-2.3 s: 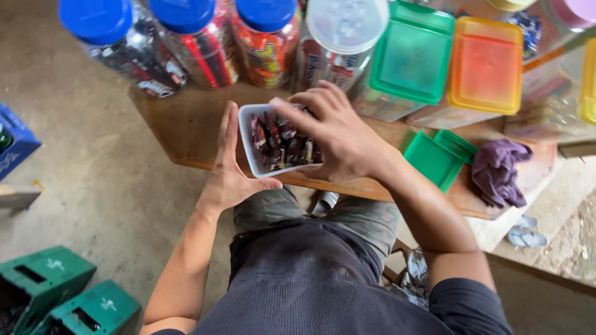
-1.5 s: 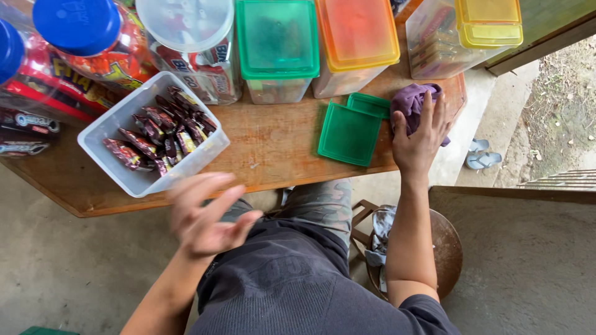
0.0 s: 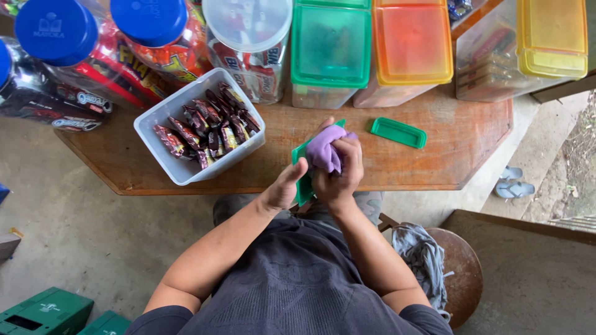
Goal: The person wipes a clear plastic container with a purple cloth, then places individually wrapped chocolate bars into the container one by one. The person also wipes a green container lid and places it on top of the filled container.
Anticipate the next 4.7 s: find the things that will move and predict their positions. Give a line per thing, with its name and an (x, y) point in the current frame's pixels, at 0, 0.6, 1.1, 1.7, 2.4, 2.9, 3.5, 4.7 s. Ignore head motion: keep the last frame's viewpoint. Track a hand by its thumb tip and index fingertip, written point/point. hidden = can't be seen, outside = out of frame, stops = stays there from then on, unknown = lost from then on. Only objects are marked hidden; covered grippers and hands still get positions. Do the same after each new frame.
large green lid: (312, 160) (288, 142) (296, 145) (293, 154) (302, 157) (302, 153) (293, 153) (295, 152)
purple cloth: (326, 149) (299, 138) (292, 163) (298, 155) (322, 138) (309, 157) (302, 156) (292, 166)
left hand: (299, 159)/(331, 120) (262, 143)/(297, 98) (275, 148)/(302, 109) (267, 151)/(302, 114) (284, 157)/(319, 124) (280, 158)/(312, 112) (271, 160)/(301, 111) (267, 167)/(296, 115)
right hand: (320, 157)/(325, 147) (309, 147)/(311, 141) (302, 170)/(301, 160) (307, 164)/(309, 159) (322, 147)/(328, 144) (312, 168)/(317, 163) (308, 165)/(310, 159) (304, 166)/(306, 166)

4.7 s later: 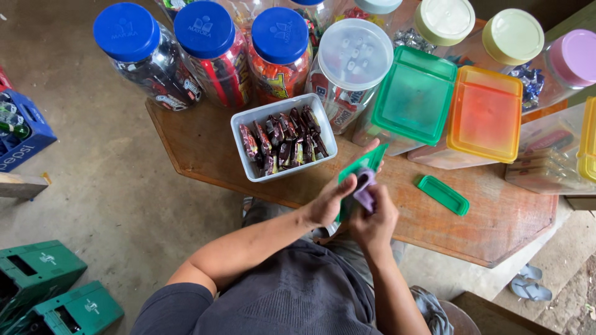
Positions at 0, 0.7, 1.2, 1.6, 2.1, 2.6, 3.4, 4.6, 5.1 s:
large green lid: (357, 177) (356, 182) (361, 171) (355, 209) (356, 202) (369, 162) (382, 193) (364, 176) (370, 176)
purple cloth: (365, 189) (369, 183) (349, 195) (386, 174) (389, 172) (358, 183) (418, 194) (358, 186) (376, 189)
left hand: (351, 183)/(376, 145) (343, 178)/(374, 147) (338, 168)/(372, 142) (356, 194)/(389, 172) (356, 195)/(384, 160) (353, 159)/(383, 136) (389, 185)/(386, 152) (353, 162)/(373, 154) (370, 173)/(383, 143)
right hand: (363, 193)/(366, 192) (365, 191)/(371, 182) (343, 203)/(350, 200) (386, 179)/(389, 180) (387, 174)/(392, 177) (357, 183)/(358, 185) (409, 198)/(417, 188) (351, 198)/(366, 169) (366, 205)/(388, 181)

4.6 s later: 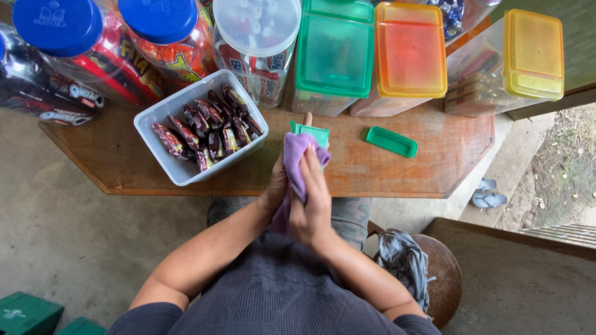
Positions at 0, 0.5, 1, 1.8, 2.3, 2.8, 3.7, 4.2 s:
large green lid: (307, 154) (307, 155) (305, 151) (303, 170) (305, 163) (314, 164) (317, 173) (320, 171)
purple cloth: (298, 169) (320, 165) (309, 168) (325, 145) (329, 166) (341, 156) (335, 160) (347, 156)
left hand: (290, 143)/(312, 129) (303, 154)/(314, 116) (290, 147)/(310, 117) (302, 155)/(330, 147) (301, 165)/(318, 126) (316, 185)/(324, 133) (315, 171)/(328, 128) (312, 171)/(329, 133)
right hand: (295, 182)/(300, 150) (314, 184)/(328, 155) (305, 189)/(316, 157) (329, 151)/(337, 123) (333, 168)/(337, 146) (336, 163)/(330, 148) (335, 160)/(346, 132) (340, 158)/(339, 144)

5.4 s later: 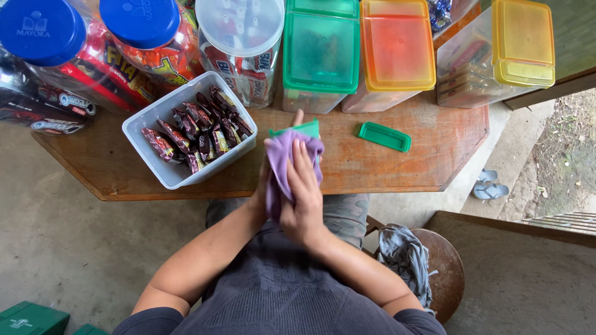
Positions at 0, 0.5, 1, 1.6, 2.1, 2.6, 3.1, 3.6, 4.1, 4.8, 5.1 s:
large green lid: (296, 149) (297, 159) (298, 159) (302, 147) (302, 146) (301, 148) (294, 174) (306, 163) (239, 178) (165, 139) (165, 135)
purple cloth: (289, 166) (326, 152) (324, 161) (294, 189) (289, 182) (307, 182) (347, 173) (344, 191) (318, 220) (306, 172) (304, 170)
left hand: (263, 143)/(296, 127) (299, 177)/(311, 120) (302, 185)/(308, 131) (304, 163)/(320, 144) (276, 142)/(314, 131) (294, 159)/(311, 126) (275, 173)/(289, 138) (318, 193)/(244, 130) (281, 251)/(219, 131) (202, 176)/(145, 98) (201, 171)/(142, 95)
right hand: (288, 186)/(285, 153) (319, 159)/(319, 143) (323, 157)/(315, 150) (301, 195)/(306, 171) (282, 194)/(287, 166) (297, 193)/(307, 163) (351, 153)/(338, 150) (338, 182)/(340, 173) (315, 226)/(318, 221) (316, 156)/(317, 151) (315, 155)/(315, 149)

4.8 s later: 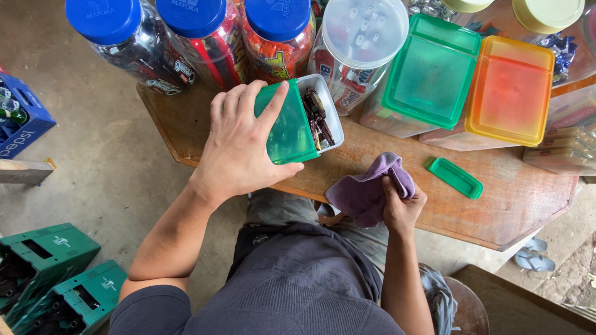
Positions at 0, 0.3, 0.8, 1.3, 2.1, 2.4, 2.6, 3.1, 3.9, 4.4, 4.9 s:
clear plastic container of chocolate bars: (291, 121) (291, 121) (291, 121) (291, 121) (291, 121) (291, 121) (291, 121) (291, 121) (291, 121) (299, 133) (306, 125)
large green lid: (277, 123) (277, 119) (275, 124) (292, 130) (287, 138) (290, 136) (291, 135) (298, 132) (298, 132) (287, 132) (294, 122)
purple cloth: (370, 190) (369, 188) (368, 186) (370, 191) (369, 192) (370, 192) (370, 191) (383, 191) stops
left hand: (297, 167)/(282, 82) (296, 162)/(277, 79) (288, 167)/(293, 84) (327, 154)/(304, 68) (298, 111)/(308, 70) (315, 120)/(315, 86) (320, 121)/(318, 88) (307, 177)/(319, 96) (302, 167)/(305, 96) (256, 127)/(253, 89) (267, 170)/(262, 101)
right hand: (386, 178)/(388, 173) (385, 177)/(387, 172) (384, 176)/(386, 170) (387, 179)/(388, 172) (387, 177)/(389, 171) (387, 177)/(388, 170) (387, 178)/(388, 172) (402, 179)/(404, 172) (405, 179)/(406, 175) stops

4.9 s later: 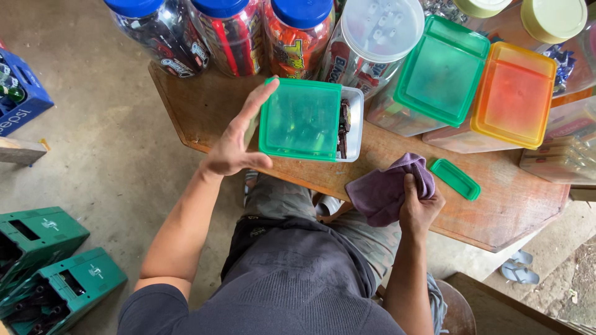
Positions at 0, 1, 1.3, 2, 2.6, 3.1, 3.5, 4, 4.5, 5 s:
small narrow green lid flap: (455, 179) (455, 179) (473, 189) (431, 190) (419, 172) (416, 172) (401, 161) (393, 162) (389, 176) (383, 171)
purple cloth: (388, 190) (485, 227) (493, 248) (470, 208) (426, 199) (424, 200) (410, 190) (404, 196) (413, 191) (428, 199)
left hand: (276, 154)/(275, 86) (433, 226)/(442, 210) (481, 205)/(504, 183) (456, 179)/(473, 170) (430, 178)/(444, 161) (426, 179)/(441, 163) (413, 159)/(432, 143) (407, 159)/(423, 141) (405, 169)/(418, 153) (407, 155)/(413, 135)
right hand: (409, 174)/(409, 172) (515, 226)/(511, 222) (526, 251)/(521, 247) (470, 216)/(476, 204) (422, 193)/(430, 192) (431, 182)/(436, 181) (406, 187)/(413, 184) (398, 190)/(407, 188) (414, 184)/(422, 184) (459, 199)/(451, 184)

